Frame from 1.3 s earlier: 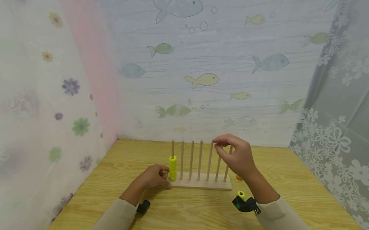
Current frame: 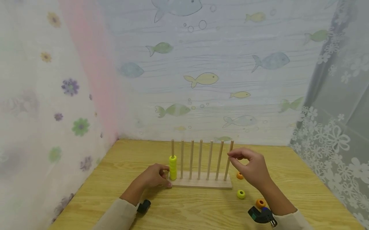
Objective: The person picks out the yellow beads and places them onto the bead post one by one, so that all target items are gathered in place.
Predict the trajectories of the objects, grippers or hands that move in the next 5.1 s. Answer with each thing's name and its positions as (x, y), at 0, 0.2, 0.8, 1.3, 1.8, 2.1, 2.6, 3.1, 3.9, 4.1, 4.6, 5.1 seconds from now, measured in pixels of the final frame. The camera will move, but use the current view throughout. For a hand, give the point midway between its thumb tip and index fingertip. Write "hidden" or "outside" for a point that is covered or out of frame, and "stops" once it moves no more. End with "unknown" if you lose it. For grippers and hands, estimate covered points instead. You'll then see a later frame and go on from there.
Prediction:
right hand: (227, 156) (231, 160) (237, 167) (242, 173) (243, 179) (243, 183) (243, 186) (241, 189) (240, 191) stops

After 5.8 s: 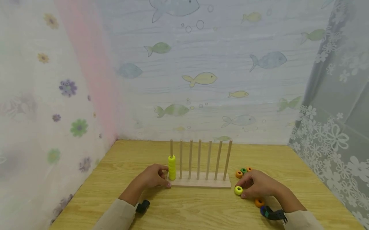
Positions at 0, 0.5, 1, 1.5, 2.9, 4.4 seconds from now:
yellow bead: (238, 190) (238, 188) (238, 182) (235, 177) (227, 168) (215, 158)
right hand: (237, 191) (237, 188) (236, 182) (233, 178) (225, 168) (213, 159)

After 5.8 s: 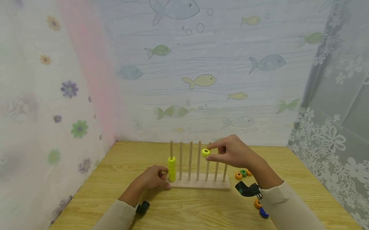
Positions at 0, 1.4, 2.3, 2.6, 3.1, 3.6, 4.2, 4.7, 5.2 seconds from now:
yellow bead: (206, 153) (185, 151) (177, 144) (174, 143) (172, 140) (172, 140) (171, 141) (171, 141) (171, 145)
right hand: (203, 155) (183, 153) (175, 146) (171, 145) (170, 142) (170, 142) (169, 143) (169, 144) (168, 147)

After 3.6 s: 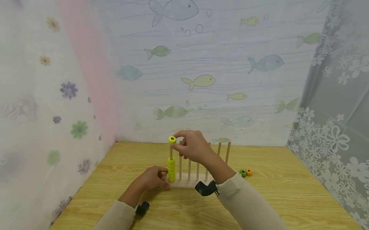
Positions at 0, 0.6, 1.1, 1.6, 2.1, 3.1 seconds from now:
yellow bead: (172, 140) (171, 141) (171, 142) (170, 146) (171, 156) (171, 156)

